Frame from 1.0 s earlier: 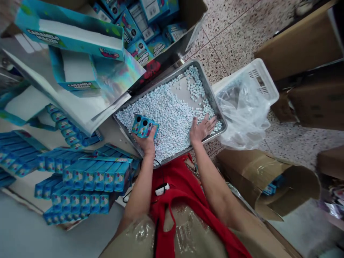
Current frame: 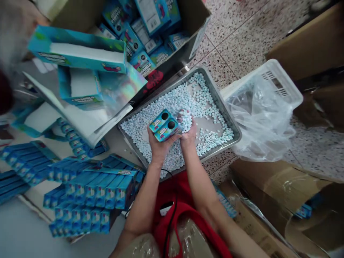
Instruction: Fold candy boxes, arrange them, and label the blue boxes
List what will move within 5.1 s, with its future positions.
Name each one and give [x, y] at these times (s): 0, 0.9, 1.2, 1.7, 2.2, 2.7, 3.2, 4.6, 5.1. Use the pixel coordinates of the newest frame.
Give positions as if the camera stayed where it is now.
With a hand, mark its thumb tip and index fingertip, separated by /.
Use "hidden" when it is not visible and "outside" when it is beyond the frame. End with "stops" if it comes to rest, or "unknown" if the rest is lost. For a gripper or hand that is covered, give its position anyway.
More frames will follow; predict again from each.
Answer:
blue candy box with round hole: [160, 120] [160, 130] [156, 128] [170, 113] [150, 123] [156, 133] [147, 135] [152, 144] [149, 145]
blue candy box with round hole: [166, 130] [164, 138] [162, 135] [173, 122] [155, 132] [160, 139] [154, 142] [157, 151] [154, 151]
left hand: [180, 135]/[160, 122] [173, 140]/[160, 127] [169, 137]/[153, 124] [182, 129]/[169, 109] [165, 136]/[148, 123] [171, 141]/[153, 128] [162, 146]/[143, 133] [165, 156]/[148, 142] [162, 155]/[145, 144]
right hand: [192, 113]/[179, 112] [182, 123]/[159, 132] [194, 107]/[186, 102] [182, 101]/[175, 99] [179, 103]/[174, 110] [168, 134]/[155, 135] [169, 153]/[164, 136] [150, 131]/[153, 111] [167, 126]/[164, 128]

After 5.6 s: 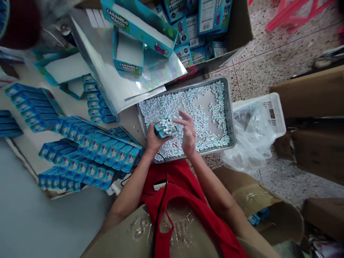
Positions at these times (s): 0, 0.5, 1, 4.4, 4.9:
right hand: [185, 128]/[175, 121] [173, 126]/[175, 120] [185, 111]/[182, 116] [78, 81]/[91, 72] unknown

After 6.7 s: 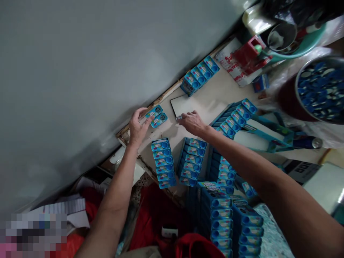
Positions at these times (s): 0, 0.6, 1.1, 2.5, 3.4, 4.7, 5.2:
blue candy box with round hole: [153, 113] [155, 111] [153, 111] [187, 99] [187, 101] stops
left hand: [154, 116]/[148, 110] [159, 116]/[155, 109] [157, 115]/[153, 109] [187, 106]/[187, 96] [176, 106]/[177, 96] [160, 133]/[152, 115] [161, 130]/[155, 118]
right hand: [183, 122]/[179, 123] [205, 117]/[202, 113] [195, 116]/[196, 108] [211, 121]/[209, 115] [199, 125]/[191, 123] [204, 115]/[201, 110] [191, 105]/[186, 93]

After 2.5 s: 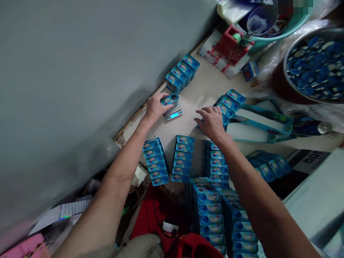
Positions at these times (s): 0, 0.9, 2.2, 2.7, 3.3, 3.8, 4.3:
blue candy box with round hole: [170, 100] [170, 102] [170, 102] [169, 103] [196, 100] [202, 96] [202, 96]
blue candy box with round hole: [149, 122] [149, 122] [149, 122] [148, 122] [168, 101] stops
left hand: [171, 106]/[169, 96] [158, 107]/[157, 98] [150, 134]/[140, 118] [151, 131]/[144, 120] [167, 108]/[166, 100] [165, 114]/[155, 96] [152, 110]/[144, 102]
right hand: [197, 117]/[195, 112] [187, 123]/[181, 121] [189, 113]/[188, 108] [175, 104]/[168, 94] [196, 100]/[202, 98] [203, 100]/[215, 82] [191, 114]/[187, 113]

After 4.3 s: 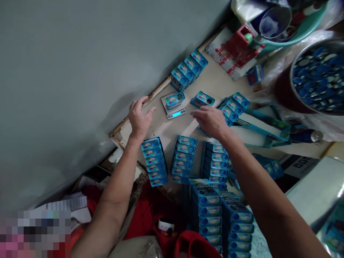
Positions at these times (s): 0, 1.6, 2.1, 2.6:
blue candy box with round hole: [174, 100] [175, 97] [233, 178] outside
left hand: [155, 107]/[147, 98] [177, 107]/[168, 94] unknown
right hand: [196, 115]/[191, 114] [311, 225]/[319, 214] outside [262, 231]/[275, 237]

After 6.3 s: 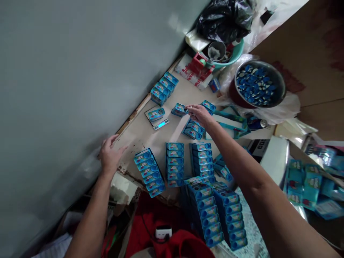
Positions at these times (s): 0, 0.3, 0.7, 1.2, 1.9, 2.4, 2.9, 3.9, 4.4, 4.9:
blue candy box with round hole: [180, 110] [180, 110] [180, 110] [180, 110] [180, 110] [180, 110] [179, 110] [164, 106] stops
blue candy box with round hole: [156, 114] [156, 114] [156, 114] [156, 114] [156, 114] [157, 114] [152, 117] [273, 196] outside [314, 252]
left hand: [127, 145]/[119, 135] [129, 145]/[123, 137] [130, 146]/[125, 139] [129, 149]/[125, 143] [149, 124]/[143, 113] [154, 123]/[149, 111] [156, 122]/[152, 115] [225, 179]/[225, 164] outside [296, 241]/[299, 240]

